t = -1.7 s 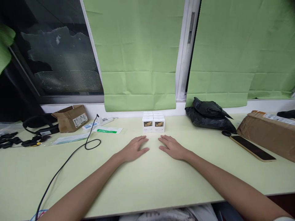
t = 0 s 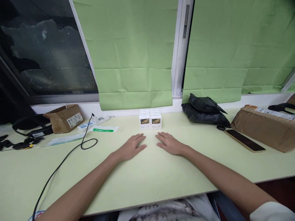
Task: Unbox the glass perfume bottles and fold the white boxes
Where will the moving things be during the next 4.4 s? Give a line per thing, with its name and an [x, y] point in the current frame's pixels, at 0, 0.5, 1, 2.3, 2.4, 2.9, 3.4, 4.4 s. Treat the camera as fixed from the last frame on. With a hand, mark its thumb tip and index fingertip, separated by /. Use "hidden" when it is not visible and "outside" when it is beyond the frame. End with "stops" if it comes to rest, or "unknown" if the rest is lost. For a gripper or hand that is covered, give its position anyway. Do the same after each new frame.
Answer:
white perfume box with yellow picture: [156, 123] [156, 123] [156, 123] [156, 123] [156, 123] [157, 123] [157, 124] [150, 139]

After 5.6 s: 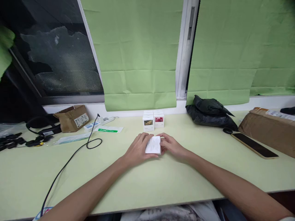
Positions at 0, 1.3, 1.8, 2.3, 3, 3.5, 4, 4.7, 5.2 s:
white perfume box with yellow picture: [153, 145] [149, 138] [151, 141] [152, 143] [150, 141] [147, 142] [142, 136] [149, 133] [150, 134]
plain white cardboard insert: hidden hidden hidden [161, 143] [161, 140] [166, 140] [171, 137] [176, 135] [176, 135]
left hand: [158, 157]/[156, 137] [154, 146]/[146, 132] [156, 152]/[152, 135] [157, 154]/[154, 136] [154, 152]/[150, 135] [150, 150]/[148, 137] [139, 128]/[146, 131] [146, 133]/[150, 129] [147, 136]/[149, 129]
right hand: [159, 143]/[156, 139] [164, 141]/[158, 143] [159, 146]/[160, 144] [159, 142]/[161, 145] [165, 140]/[165, 143] [175, 140]/[178, 142] [181, 130]/[180, 129] [160, 139]/[160, 137] [162, 137]/[162, 135]

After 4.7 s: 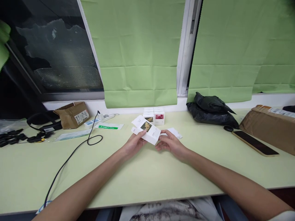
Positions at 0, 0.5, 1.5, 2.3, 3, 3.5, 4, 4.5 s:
white perfume box with yellow picture: [149, 131] [149, 131] [151, 130] [148, 132] [154, 134] [154, 140] [153, 143] [153, 141]
left hand: [146, 130]/[150, 127] [147, 134]/[148, 127] [146, 130]/[150, 129] [144, 129]/[146, 127] [150, 138]/[155, 132] [149, 136]/[153, 131] [148, 134]/[152, 133] [110, 129]/[117, 122]
right hand: [159, 137]/[159, 134] [161, 134]/[161, 132] [162, 133]/[160, 133] [157, 144]/[157, 146] [163, 134]/[161, 132] [162, 133]/[160, 134] [160, 135]/[158, 136] [159, 138]/[158, 139]

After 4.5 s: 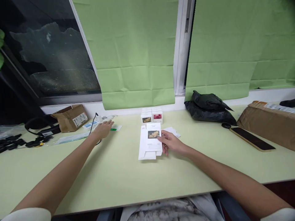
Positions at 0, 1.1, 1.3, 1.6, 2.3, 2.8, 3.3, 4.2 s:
white perfume box with yellow picture: [151, 141] [149, 143] [149, 143] [149, 143] [117, 130] [116, 128] stops
plain white cardboard insert: [171, 131] [171, 131] [171, 131] [171, 131] [163, 135] [165, 135] [159, 136] [161, 144]
long green and white packet: [111, 128] [66, 117] [46, 141] [47, 148] stops
left hand: [108, 130]/[115, 123] [79, 119]/[75, 112] [72, 129]/[62, 126] [103, 127]/[102, 126] [113, 128]/[109, 126] [112, 124]/[109, 123] [153, 143]/[152, 135] [153, 151]/[154, 147]
right hand: [157, 137]/[156, 138] [156, 139]/[156, 141] [156, 139]/[156, 142] [156, 140]/[156, 142] [164, 133]/[165, 131] [170, 130]/[170, 127] [167, 125]/[167, 126] [162, 143]/[156, 134]

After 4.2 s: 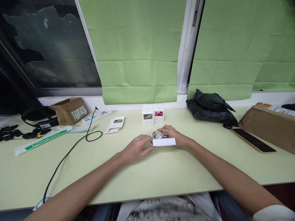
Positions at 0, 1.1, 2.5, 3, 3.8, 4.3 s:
plain white cardboard insert: [164, 142] [148, 130] [153, 134] [152, 134] [153, 134] [151, 138]
glass perfume bottle: [158, 135] [168, 134] hidden hidden hidden [167, 137]
gold perfume cap: [166, 135] hidden hidden hidden hidden [177, 134]
left hand: [154, 148]/[155, 144] [144, 130]/[142, 130] [150, 133]/[151, 131] [150, 133]/[151, 132] [151, 134]/[147, 126] [146, 131]/[154, 133]
right hand: [163, 141]/[157, 131] [170, 141]/[166, 130] [158, 134]/[157, 133] [157, 136]/[156, 136] [158, 136]/[159, 135] [158, 139]/[156, 139]

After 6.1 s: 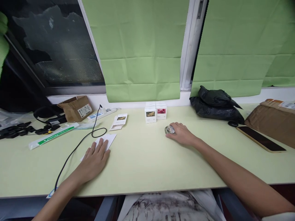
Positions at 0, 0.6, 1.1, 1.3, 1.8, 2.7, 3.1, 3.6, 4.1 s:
plain white cardboard insert: [104, 144] [94, 146] stops
glass perfume bottle: [170, 130] [170, 130] [167, 130] [162, 135] [161, 136] [157, 133] [156, 135] [158, 135] [154, 132]
gold perfume cap: hidden hidden hidden [166, 126] [162, 128] [168, 131] stops
left hand: [109, 152]/[107, 141] [132, 135]/[133, 129] [158, 134]/[157, 125] [162, 137]/[161, 128] [163, 140]/[163, 137] [158, 136]/[157, 133] [159, 137]/[159, 134] [159, 137]/[159, 133] [157, 134]/[155, 130]
right hand: [167, 134]/[170, 128] [171, 137]/[173, 130] [168, 138]/[167, 127] [166, 138]/[158, 132] [162, 131]/[162, 131] [169, 134]/[168, 132] [162, 132]/[160, 125] [167, 125]/[164, 123] [174, 132]/[171, 132]

